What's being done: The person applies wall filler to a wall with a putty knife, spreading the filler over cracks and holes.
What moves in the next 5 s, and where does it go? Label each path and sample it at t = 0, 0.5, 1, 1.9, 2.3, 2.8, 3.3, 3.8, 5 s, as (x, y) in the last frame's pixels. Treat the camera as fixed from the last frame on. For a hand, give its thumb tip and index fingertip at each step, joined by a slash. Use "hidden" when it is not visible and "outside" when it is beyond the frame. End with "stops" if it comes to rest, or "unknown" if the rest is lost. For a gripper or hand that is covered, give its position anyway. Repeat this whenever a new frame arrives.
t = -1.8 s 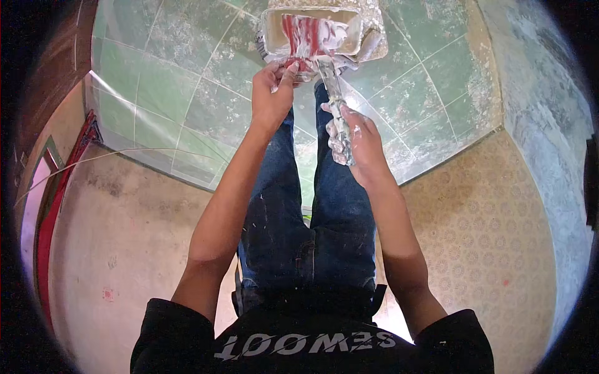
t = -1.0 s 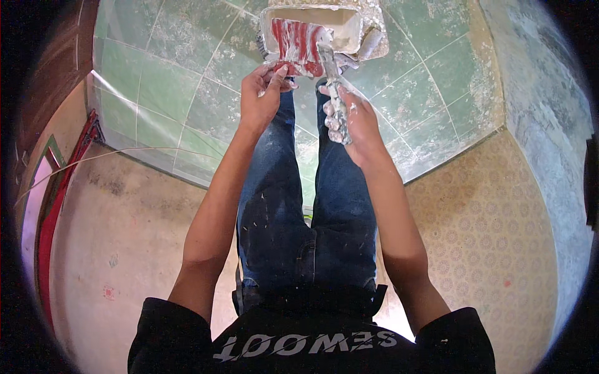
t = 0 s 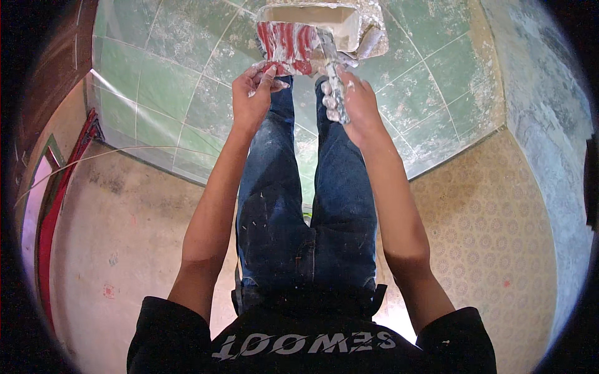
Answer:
red plastic filler spreader: (287, 48) (287, 47) (295, 54) (300, 44) (294, 40) (282, 54) (287, 52) stops
narrow metal putty knife: (333, 75) (335, 68) (327, 72) (327, 82) (308, 101) (324, 88) (334, 66) (335, 68) (313, 72)
left hand: (274, 67)/(276, 63) (272, 68)/(275, 65) (283, 74)/(284, 69) (288, 68)/(294, 65) (281, 65)/(287, 60) (268, 76)/(271, 72) (269, 75)/(273, 70) (269, 72)/(273, 69) (285, 80)/(282, 76)
right hand: (341, 69)/(328, 76) (342, 62)/(328, 70) (333, 66)/(318, 73) (329, 78)/(313, 85) (314, 99)/(299, 109) (329, 85)/(310, 92) (343, 59)/(323, 63) (340, 61)/(323, 66) (315, 99)/(318, 86)

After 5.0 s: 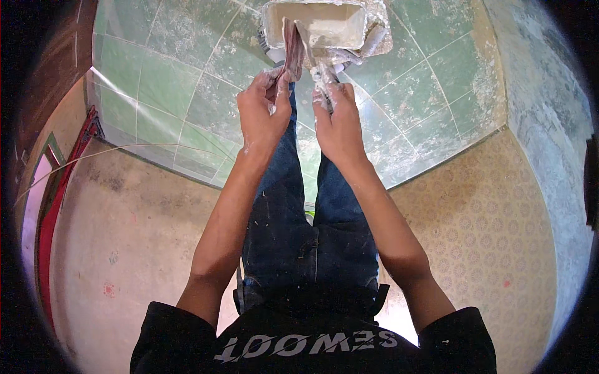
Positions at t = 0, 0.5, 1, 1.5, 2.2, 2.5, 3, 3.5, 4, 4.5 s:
red plastic filler spreader: (292, 50) (278, 49) (294, 61) (280, 54) (297, 71) (284, 60) (295, 58) (289, 54) (293, 63) (295, 57)
narrow metal putty knife: (317, 69) (351, 57) (339, 52) (311, 89) (322, 56) (317, 88) (321, 72) (336, 94) (332, 54) (327, 79)
left hand: (288, 78)/(286, 73) (264, 72)/(267, 71) (280, 84)/(277, 76) (268, 74)/(262, 69) (285, 92)/(285, 83) (276, 77)/(273, 71) (285, 79)/(283, 71) (276, 71)/(274, 67) (276, 83)/(275, 77) (282, 84)/(281, 74)
right hand: (319, 97)/(322, 84) (351, 85)/(351, 78) (331, 79)/(346, 61) (313, 115)/(322, 94) (321, 87)/(333, 67) (320, 120)/(329, 97) (317, 96)/(322, 81) (335, 126)/(339, 115) (332, 84)/(340, 67) (326, 107)/(334, 89)

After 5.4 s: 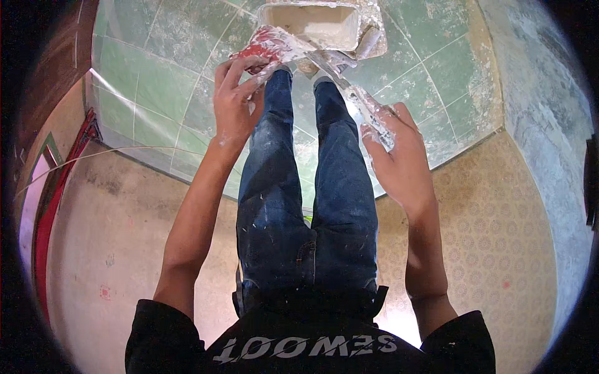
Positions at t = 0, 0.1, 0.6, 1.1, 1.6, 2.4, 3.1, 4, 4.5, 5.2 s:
red plastic filler spreader: (271, 49) (273, 47) (307, 51) (324, 49) (284, 55) (279, 45) (293, 66) (281, 67) (289, 70) (293, 68)
narrow metal putty knife: (356, 96) (354, 94) (354, 52) (370, 43) (351, 50) (338, 95) (344, 71) (350, 79) (335, 85) (335, 81)
left hand: (256, 82)/(275, 63) (263, 82)/(281, 63) (297, 90)/(307, 77) (311, 99)/(314, 85) (271, 64)/(297, 77) (295, 63)/(304, 63) (310, 88)/(317, 89) (295, 84)/(305, 84) (301, 89)/(312, 93) (306, 85)/(315, 92)
right hand: (373, 132)/(371, 109) (370, 131)/(368, 107) (321, 78)/(335, 55) (333, 78)/(347, 51) (338, 79)/(340, 68) (344, 126)/(349, 113) (345, 97)/(352, 89) (353, 105)/(358, 95) (340, 111)/(345, 99) (339, 108)/(344, 95)

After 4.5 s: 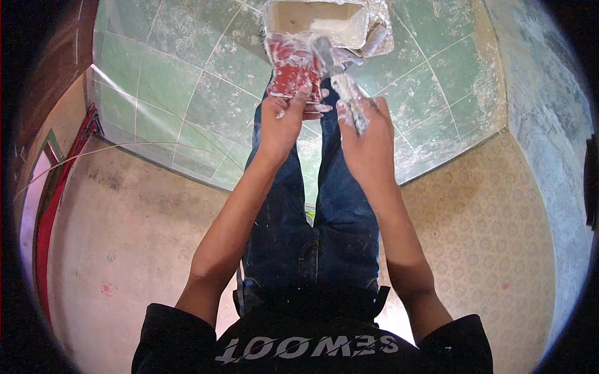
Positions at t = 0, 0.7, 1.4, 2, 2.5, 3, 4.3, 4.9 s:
red plastic filler spreader: (294, 67) (298, 66) (306, 71) (307, 69) (291, 61) (289, 60) (309, 65) (309, 66)
narrow metal putty knife: (342, 84) (342, 80) (346, 74) (343, 70) (345, 102) (341, 96) (333, 100) (340, 99)
left hand: (306, 87)/(317, 91) (311, 84)/(321, 90) (313, 91)/(324, 96) (314, 91)/(323, 94) (303, 80)/(311, 85) (297, 80)/(308, 82) (311, 89)/(316, 94) (311, 89)/(317, 91)
right hand: (346, 111)/(351, 99) (345, 107)/(350, 95) (350, 102)/(356, 92) (350, 98)/(354, 83) (353, 129)/(357, 117) (347, 124)/(352, 113) (342, 122)/(344, 114) (347, 124)/(350, 111)

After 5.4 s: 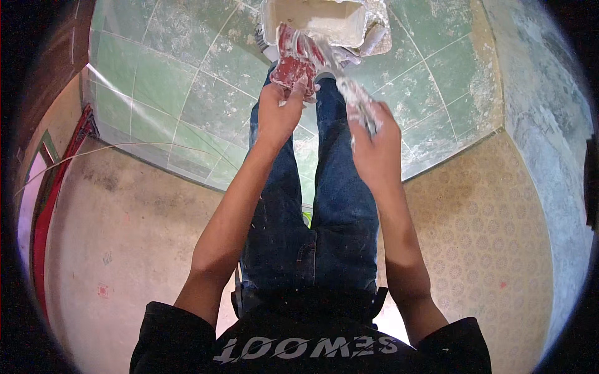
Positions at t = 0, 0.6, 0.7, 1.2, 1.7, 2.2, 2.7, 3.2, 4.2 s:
red plastic filler spreader: (297, 60) (286, 56) (284, 50) (288, 48) (293, 53) (253, 41) (256, 31) (256, 21) (274, 53)
narrow metal putty knife: (345, 85) (350, 74) (351, 92) (341, 100) (349, 79) (330, 72) (332, 87) (326, 87) (326, 81)
left hand: (306, 81)/(311, 86) (299, 74)/(305, 79) (297, 70)/(303, 75) (304, 67)/(308, 66) (304, 74)/(311, 72) (269, 56)/(275, 55) (265, 47)/(272, 47) (261, 35)/(268, 37) (286, 74)/(293, 76)
right hand: (352, 114)/(354, 106) (357, 97)/(359, 85) (360, 116)/(360, 103) (347, 125)/(351, 111) (353, 109)/(357, 96) (347, 83)/(329, 86) (346, 93)/(331, 99) (341, 93)/(327, 99) (334, 115)/(335, 98)

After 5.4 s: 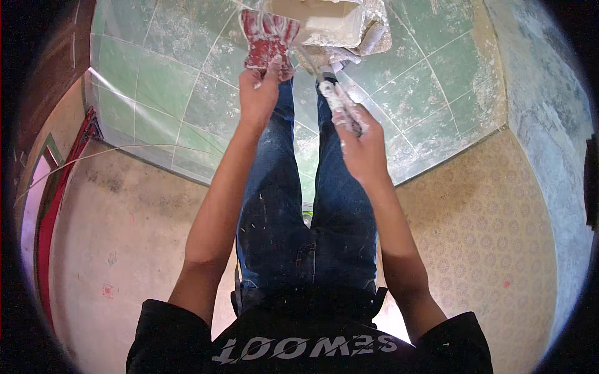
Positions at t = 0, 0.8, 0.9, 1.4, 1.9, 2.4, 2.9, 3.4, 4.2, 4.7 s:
red plastic filler spreader: (269, 42) (288, 39) (293, 43) (296, 36) (297, 39) (288, 32) (297, 38) (291, 39) (290, 41) (284, 42)
narrow metal putty knife: (329, 92) (321, 94) (323, 81) (318, 86) (319, 88) (330, 92) (339, 96) (348, 84) (349, 65) (343, 69)
left hand: (278, 58)/(287, 64) (294, 67)/(297, 66) (297, 70)/(300, 68) (302, 65)/(305, 66) (297, 67)/(300, 66) (284, 72)/(282, 66) (285, 67)/(287, 39) (282, 68)/(288, 43) (279, 77)/(295, 39) (276, 80)/(293, 41)
right hand: (339, 114)/(337, 108) (328, 121)/(331, 111) (328, 107)/(330, 100) (327, 113)/(329, 104) (325, 116)/(328, 105) (341, 120)/(342, 101) (341, 131)/(344, 116) (351, 113)/(353, 100) (351, 88)/(356, 80) (347, 92)/(353, 80)

